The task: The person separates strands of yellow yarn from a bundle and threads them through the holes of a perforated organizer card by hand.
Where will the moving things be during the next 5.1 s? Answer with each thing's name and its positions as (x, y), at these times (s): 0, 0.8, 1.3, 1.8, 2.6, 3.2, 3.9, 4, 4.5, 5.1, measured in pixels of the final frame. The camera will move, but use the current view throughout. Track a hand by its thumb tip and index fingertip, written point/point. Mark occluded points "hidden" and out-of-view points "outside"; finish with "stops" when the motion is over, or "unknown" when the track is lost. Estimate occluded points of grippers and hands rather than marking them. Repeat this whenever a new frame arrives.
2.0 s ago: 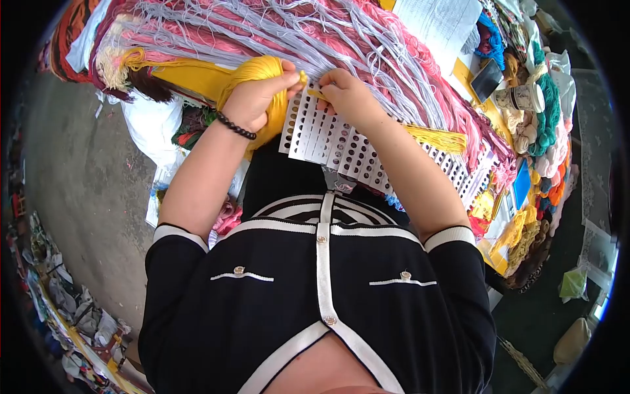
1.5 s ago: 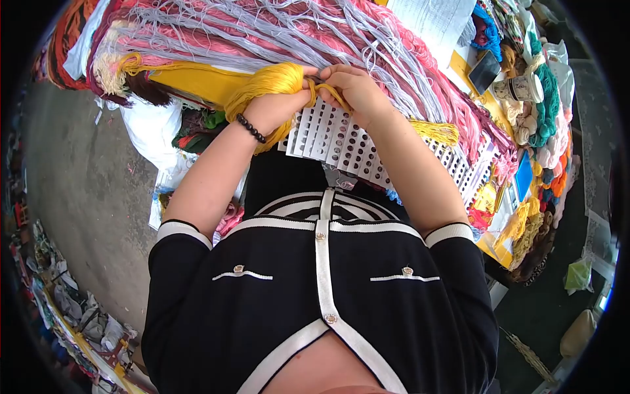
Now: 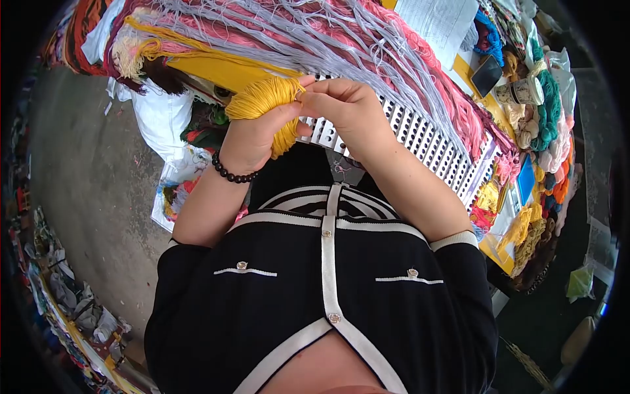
yellow yarn bundle: (264, 98) (266, 101) (269, 103) (243, 129) (270, 76) (281, 70) (252, 64) (216, 65) (221, 91) (267, 108)
yellow yarn strands: hidden hidden hidden (372, 91) (441, 121) (434, 119) (305, 77) (277, 66) (234, 55) (230, 58)
left hand: (297, 104)/(308, 81) (295, 105)/(309, 82) (300, 107)/(311, 84) (216, 97)/(225, 74) (301, 74)/(310, 74) (320, 81)/(320, 73) (266, 47)/(275, 46) (220, 38)/(228, 30) (235, 88)/(246, 78) (300, 120)/(311, 93)
right hand: (307, 101)/(300, 98) (312, 99)/(305, 99) (308, 108)/(300, 103) (473, 76)/(456, 72) (333, 84)/(334, 91) (331, 78)/(333, 87) (335, 79)/(332, 79) (335, 80)/(333, 80) (325, 92)/(322, 90) (315, 113)/(308, 115)

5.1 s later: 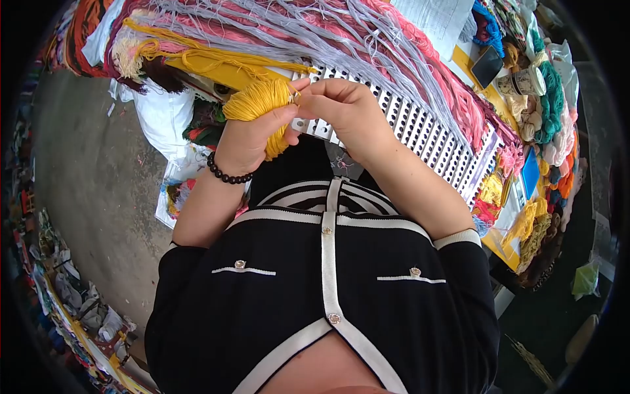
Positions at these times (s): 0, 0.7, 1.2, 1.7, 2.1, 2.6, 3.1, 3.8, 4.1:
yellow yarn bundle: (259, 100) (255, 101) (265, 104) (261, 103) (261, 104) (205, 137) (269, 71) (286, 61) (287, 54)
yellow yarn strands: hidden (305, 106) (320, 91) (323, 92) (322, 89) (409, 111) (447, 120) (440, 121) (347, 87)
left hand: (292, 111)/(303, 84) (285, 107)/(297, 85) (296, 117)/(307, 89) (290, 103)/(300, 92) (292, 99)/(298, 95) (138, 121)/(140, 118) (304, 71)/(313, 68) (325, 73)/(326, 67) (327, 60)/(330, 55)
right hand: (306, 103)/(299, 105) (318, 93)/(307, 94) (303, 104)/(300, 110) (308, 101)/(299, 102) (307, 106)/(302, 105) (557, 112)/(551, 106) (344, 80)/(342, 85) (339, 75)/(340, 82) (350, 72)/(344, 70)

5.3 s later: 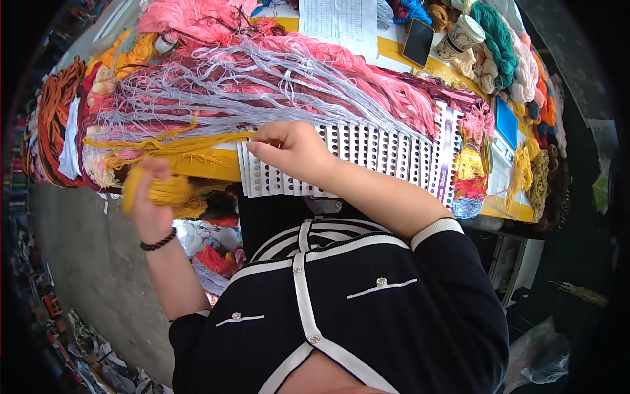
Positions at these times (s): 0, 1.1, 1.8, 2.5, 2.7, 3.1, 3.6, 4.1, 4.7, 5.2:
yellow yarn bundle: (157, 189) (220, 169) (217, 174) (220, 178) (220, 179) (217, 179) (183, 212) (222, 144) (225, 130) (230, 131)
yellow yarn strands: hidden hidden hidden hidden hidden hidden (348, 128) (385, 126) (369, 126) (283, 133)
left hand: (141, 175)/(143, 158) (239, 157)/(243, 144) (246, 172)/(249, 148) (248, 174)/(249, 149) (248, 175)/(249, 148) (244, 175)/(248, 151) (131, 210)/(126, 192) (254, 135)/(260, 129) (261, 128)/(259, 119) (258, 127)/(261, 115)
right hand: (256, 150)/(258, 149) (260, 162)/(255, 164) (259, 163)/(253, 162) (257, 167)/(252, 166) (252, 173)/(248, 172) (251, 169)/(250, 170) (512, 55)/(504, 48) (280, 132)/(282, 139) (283, 126)/(284, 130) (282, 124)/(279, 125)

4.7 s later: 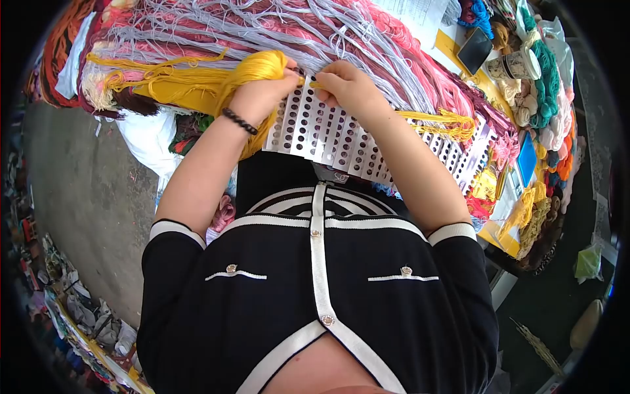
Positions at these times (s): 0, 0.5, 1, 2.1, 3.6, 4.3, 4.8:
yellow yarn bundle: (256, 69) (262, 71) (168, 100) (235, 128) (244, 123) (241, 125) (196, 154)
yellow yarn strands: (418, 116) (323, 90) (232, 74) (210, 83) (210, 83) (210, 83) hidden
yellow yarn strands: hidden hidden hidden hidden (302, 106) (303, 111) (400, 133)
left hand: (298, 78)/(298, 68) (296, 76)/(302, 64) (155, 72)/(164, 58) (269, 132)/(281, 102) (277, 124)/(288, 102) (274, 117)/(278, 98) (133, 132)/(132, 130)
right hand: (324, 83)/(321, 88) (323, 80)/(318, 81) (314, 86)/(311, 85) (284, 129)/(277, 128) (287, 124)/(282, 121) (301, 120)/(297, 116) (539, 134)/(536, 131)

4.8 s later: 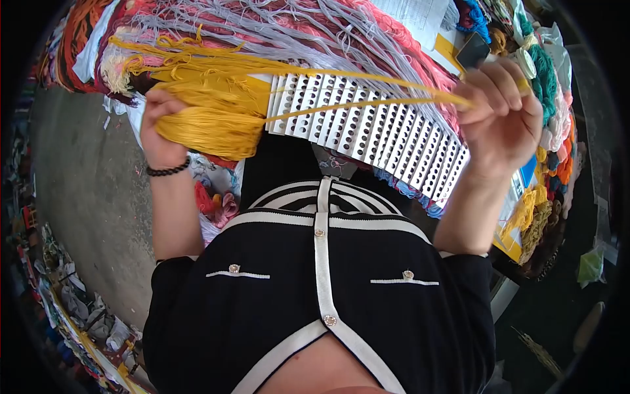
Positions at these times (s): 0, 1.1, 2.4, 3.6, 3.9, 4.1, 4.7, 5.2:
yellow yarn bundle: (207, 128) (286, 64) (202, 71) (260, 95) (262, 98) (259, 99) (254, 102) (270, 102)
yellow yarn strands: (394, 91) (438, 126) (256, 54) (232, 36) stops
yellow yarn strands: hidden hidden hidden hidden hidden hidden (303, 109) (320, 93)
left hand: (151, 102)/(151, 98) (328, 76)/(327, 71) (175, 33)/(185, 26) (298, 112)/(309, 78) (295, 105)/(309, 83) (291, 106)/(305, 84) (289, 94)/(302, 83) (302, 112)/(315, 84)
right hand: (520, 90)/(516, 86) (342, 78)/(339, 89) (343, 85)/(340, 86) (301, 99)/(292, 99) (312, 105)/(303, 102) (316, 104)/(306, 101) (316, 105)/(309, 101) (311, 105)/(307, 111)

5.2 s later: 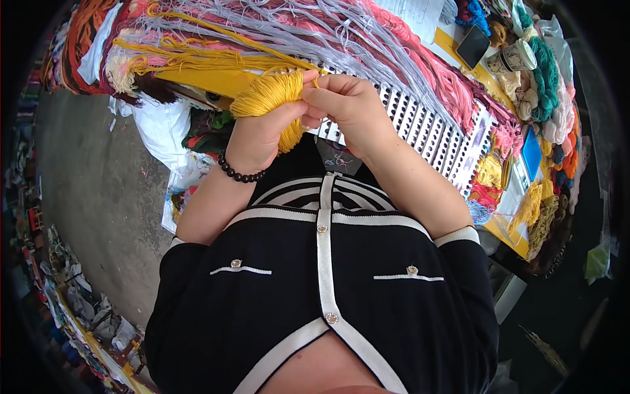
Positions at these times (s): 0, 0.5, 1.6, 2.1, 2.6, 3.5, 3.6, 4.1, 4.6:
yellow yarn bundle: (268, 94) (267, 94) (242, 113) (296, 63) (294, 54) (191, 64) (209, 70) (270, 87) (272, 90)
yellow yarn strands: (317, 83) (320, 84) (486, 148) (456, 131) (439, 122) (260, 42) (259, 41) (249, 39) (249, 39)
left hand: (300, 102)/(312, 75) (297, 101)/(309, 76) (244, 71)/(259, 64) (339, 74)/(338, 70) (335, 59)/(336, 54) (183, 22)/(190, 12) (212, 45)/(223, 33) (301, 97)/(314, 74) (304, 94)/(317, 74)
right hand: (308, 94)/(305, 101) (311, 94)/(308, 98) (418, 81)/(414, 76) (351, 76)/(348, 87) (355, 78)/(350, 79) (350, 81)/(348, 81) (345, 80)/(345, 79) (313, 89)/(305, 91) (316, 92)/(309, 91)

